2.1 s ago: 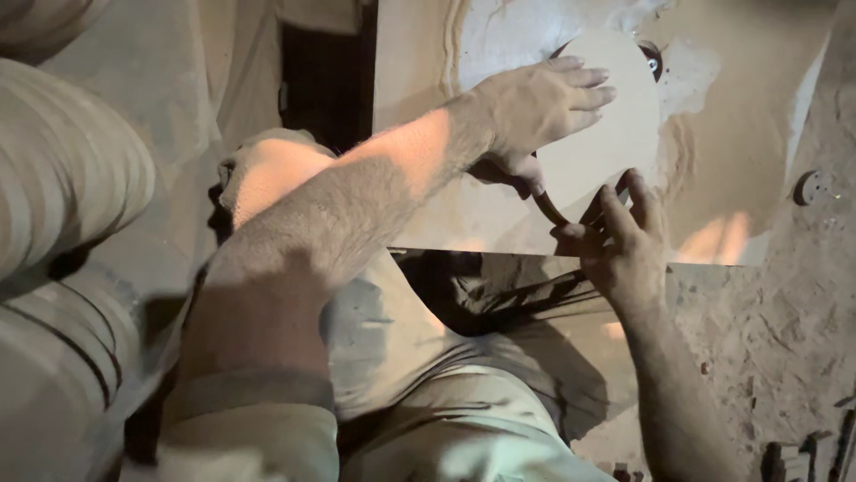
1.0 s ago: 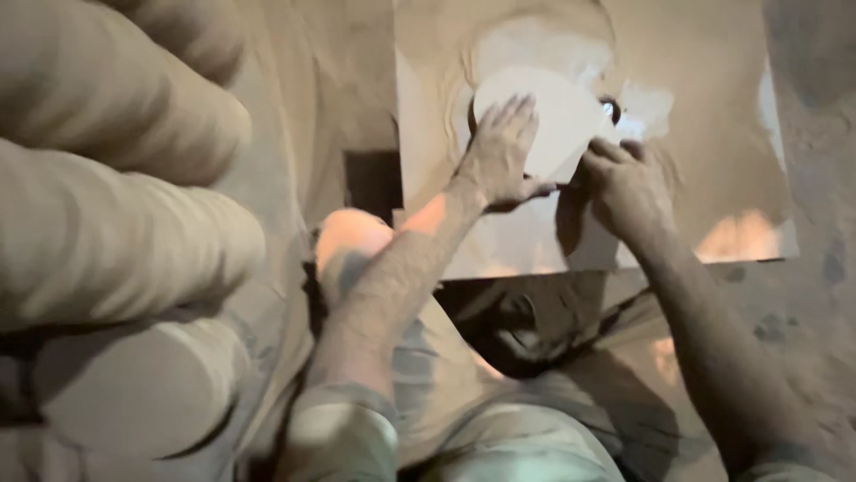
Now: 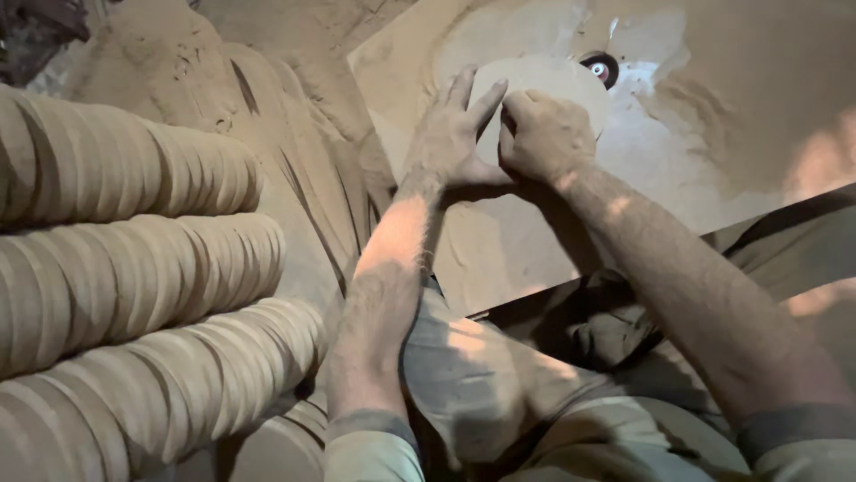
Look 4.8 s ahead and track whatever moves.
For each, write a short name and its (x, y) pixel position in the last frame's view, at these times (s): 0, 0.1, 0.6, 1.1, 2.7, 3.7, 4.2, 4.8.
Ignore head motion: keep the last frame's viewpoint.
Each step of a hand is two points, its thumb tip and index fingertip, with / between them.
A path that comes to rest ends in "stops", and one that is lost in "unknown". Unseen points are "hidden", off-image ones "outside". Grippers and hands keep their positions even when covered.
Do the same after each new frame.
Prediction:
oval wooden board: (535, 111) (536, 105) (529, 110) (540, 138) (509, 107) (531, 153) (493, 160) (500, 105)
left hand: (513, 174)/(499, 78) (512, 177)/(496, 80) (535, 173)/(487, 94) (535, 188)/(502, 115) (536, 169)/(473, 113) (519, 232)/(491, 157) (523, 218)/(467, 165) (517, 174)/(467, 124)
right hand: (504, 116)/(511, 113) (504, 112)/(513, 111) (506, 107)/(512, 108) (522, 120)/(530, 114) (490, 82)/(497, 77) (499, 123)/(504, 110) unknown

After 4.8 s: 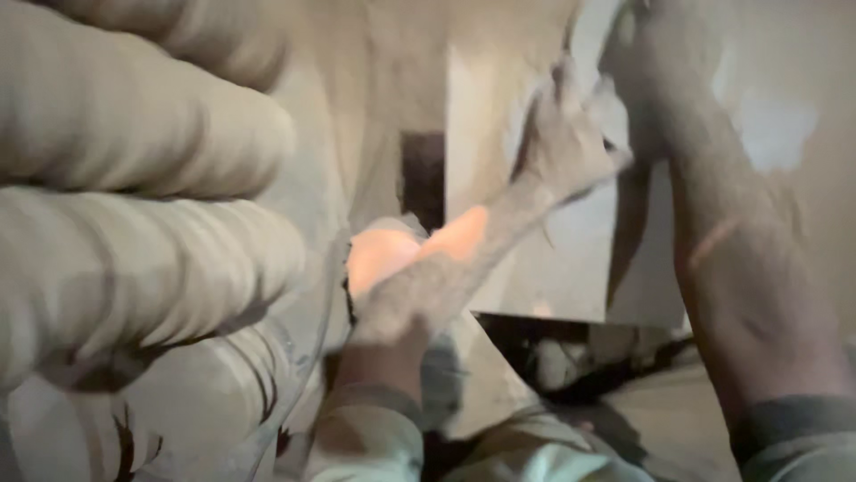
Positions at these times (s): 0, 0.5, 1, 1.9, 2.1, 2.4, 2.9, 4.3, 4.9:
oval wooden board: (642, 74) (638, 88) (641, 107) (631, 70) (642, 75) (645, 82) (633, 83) (633, 87) (630, 132)
left hand: (625, 155)/(602, 77) (626, 189)/(609, 119) (602, 189)/(618, 107) (618, 148)/(605, 59) (637, 144)/(637, 45) (645, 152)/(631, 58) (595, 143)/(620, 43) (639, 165)/(591, 79) (605, 218)/(587, 134)
right hand: (624, 31)/(633, 36) (628, 56)/(636, 42) (622, 101)/(628, 91) (616, 50)/(619, 45) (631, 55)/(632, 49) (641, 57)/(646, 44) (642, 48)/(649, 36) (625, 47)/(634, 27) (613, 81)/(624, 60)

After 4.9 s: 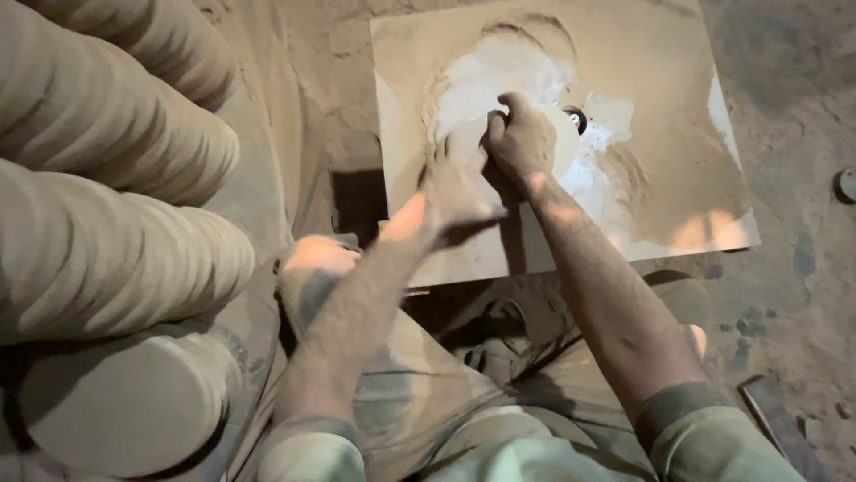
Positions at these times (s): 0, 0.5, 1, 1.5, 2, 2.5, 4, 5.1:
oval wooden board: (512, 150) (501, 125) (504, 112) (506, 150) (511, 143) (493, 122) (525, 139) (518, 110)
left hand: (503, 215)/(482, 154) (505, 191)/(480, 126) (519, 164)/(484, 117) (504, 201)/(482, 162) (476, 200)/(477, 165) (489, 187)/(485, 159) (480, 173)/(509, 102) (525, 170)/(496, 96)
right hand: (496, 114)/(501, 100) (484, 93)/(487, 76) (492, 78)/(499, 76) (495, 104)/(499, 93) (488, 100)/(494, 85) (466, 68)/(475, 70) (511, 107)/(511, 97) (491, 86)/(488, 79)

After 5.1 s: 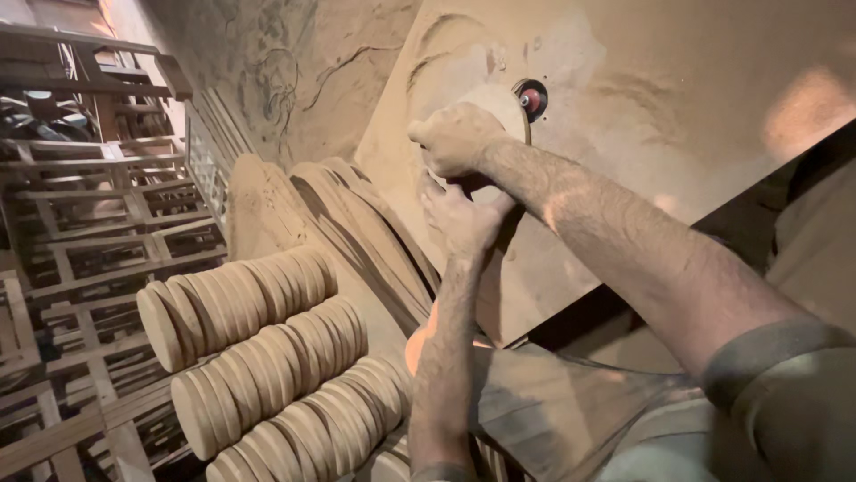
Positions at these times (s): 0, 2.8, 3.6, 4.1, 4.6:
oval wooden board: (471, 141) hidden (436, 195) (510, 245) (485, 444)

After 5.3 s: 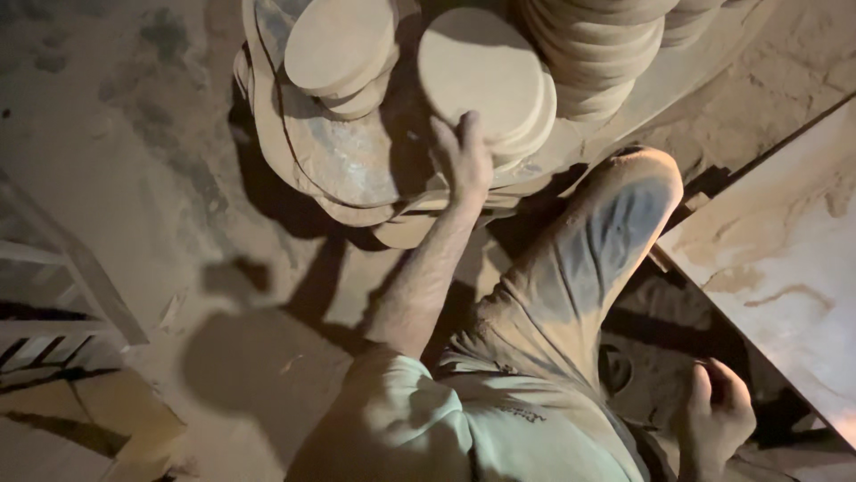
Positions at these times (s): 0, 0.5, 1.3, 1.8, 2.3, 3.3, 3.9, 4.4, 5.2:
oval wooden board: (480, 76) (506, 121) (506, 121) (506, 121) (506, 121) (506, 121) (506, 121) (506, 121) hidden
oval wooden board: (340, 43) (340, 43) (352, 85) (524, 163) (783, 280) outside (795, 342) outside outside
left hand: (470, 117)/(432, 114) (411, 113)/(343, 77) (338, 106)/(316, 98) (528, 184)/(522, 165) (761, 212)/(779, 188) (844, 192)/(855, 193) (783, 244)/(799, 245) (797, 311)/outside (782, 289)/outside
right hand: (702, 368)/(709, 364) (690, 385)/(693, 384) (702, 404)/(714, 403) outside outside outside (797, 387)/outside outside (801, 337)/outside

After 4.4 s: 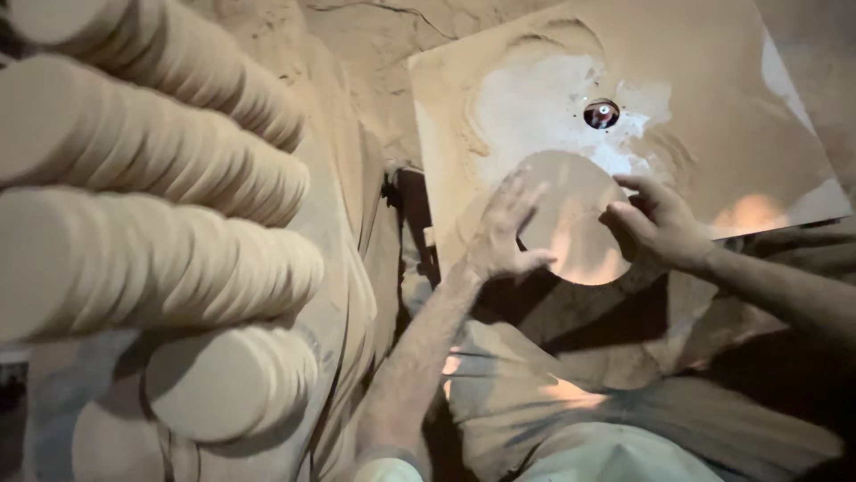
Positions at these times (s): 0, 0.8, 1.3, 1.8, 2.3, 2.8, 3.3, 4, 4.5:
oval wooden board: (571, 217) (574, 174) (573, 165) (564, 165) (554, 154) (551, 159) (574, 151) (574, 153) (557, 152)
left hand: (549, 254)/(538, 188) (532, 237)/(548, 164) (532, 232)/(548, 162) (540, 227)/(546, 163) (556, 218)/(523, 156) (539, 218)/(510, 165) (536, 220)/(556, 147) (558, 221)/(555, 147) (548, 211)/(531, 154)
right hand: (614, 213)/(612, 188) (576, 255)/(593, 186) (575, 247)/(594, 187) (611, 229)/(589, 188) (607, 226)/(569, 190) (584, 216)/(554, 181) (581, 213)/(559, 173) stops

